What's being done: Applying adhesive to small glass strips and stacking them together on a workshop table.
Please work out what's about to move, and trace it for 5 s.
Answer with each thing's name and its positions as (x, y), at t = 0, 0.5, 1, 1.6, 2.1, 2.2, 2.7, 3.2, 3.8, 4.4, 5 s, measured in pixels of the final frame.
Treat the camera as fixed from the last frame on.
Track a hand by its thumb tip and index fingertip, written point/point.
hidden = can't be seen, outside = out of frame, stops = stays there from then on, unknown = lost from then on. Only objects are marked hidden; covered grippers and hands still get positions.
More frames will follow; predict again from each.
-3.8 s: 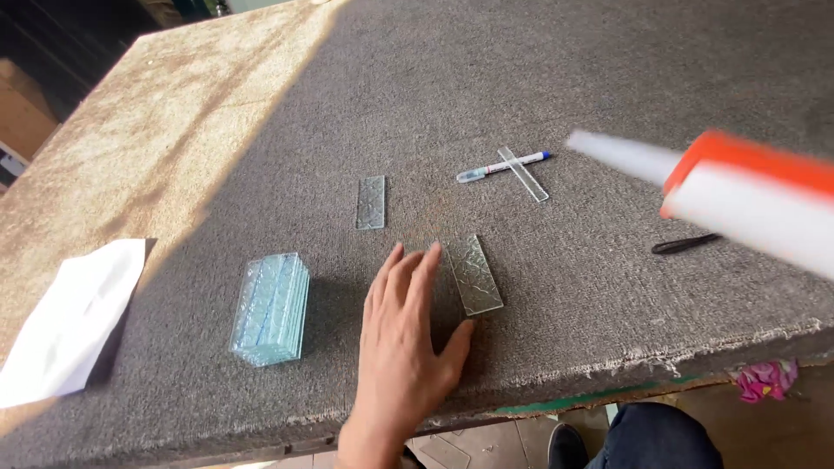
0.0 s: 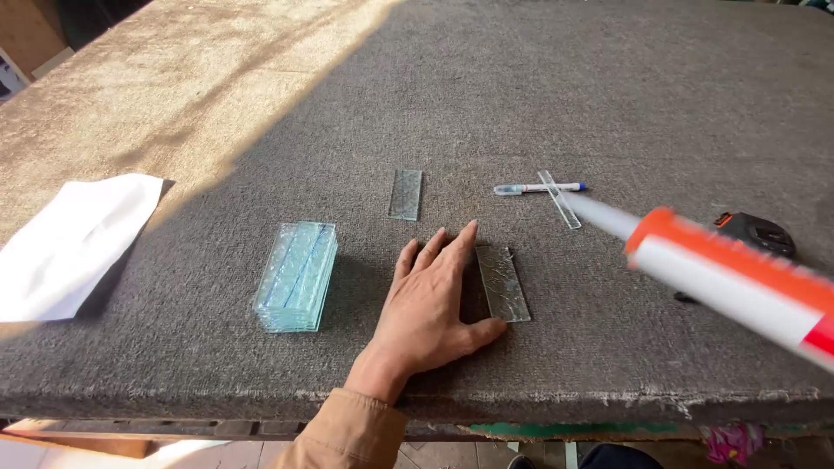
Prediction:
narrow clear glass strip: (559, 199) (559, 199) (559, 199) (552, 193) (492, 241) (487, 249) (485, 277) (479, 255) (476, 239) (478, 248) (484, 271)
left hand: (500, 330)/(474, 225) (492, 339)/(473, 232) (497, 323)/(466, 228) (456, 361)/(450, 239) (446, 324)/(421, 222) (447, 325)/(418, 216) (453, 333)/(419, 219) (453, 336)/(423, 223) (450, 338)/(427, 223) (451, 334)/(423, 220) (450, 334)/(423, 216)

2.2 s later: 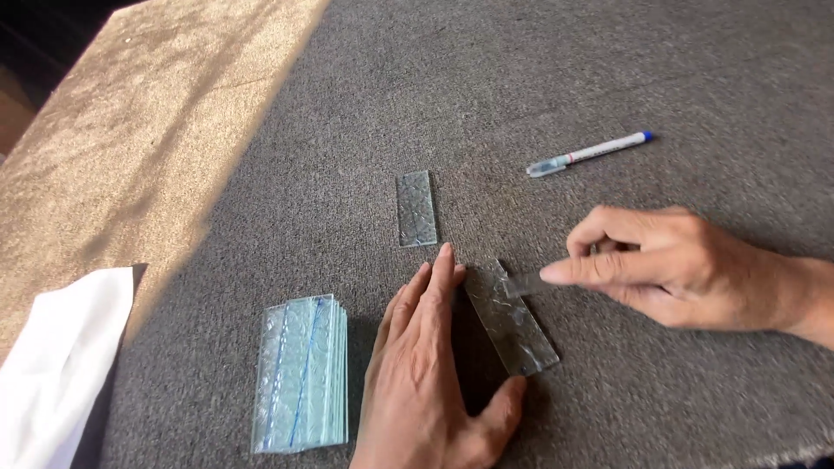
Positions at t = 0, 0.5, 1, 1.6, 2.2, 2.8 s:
narrow clear glass strip: (553, 278) (547, 297) (534, 270) (527, 250) (533, 264) (544, 298)
right hand: (591, 287)/(548, 269) (593, 299)/(555, 309) (577, 260)/(534, 275) (592, 251)/(516, 255) (602, 262)/(523, 266) (593, 294)/(543, 297)

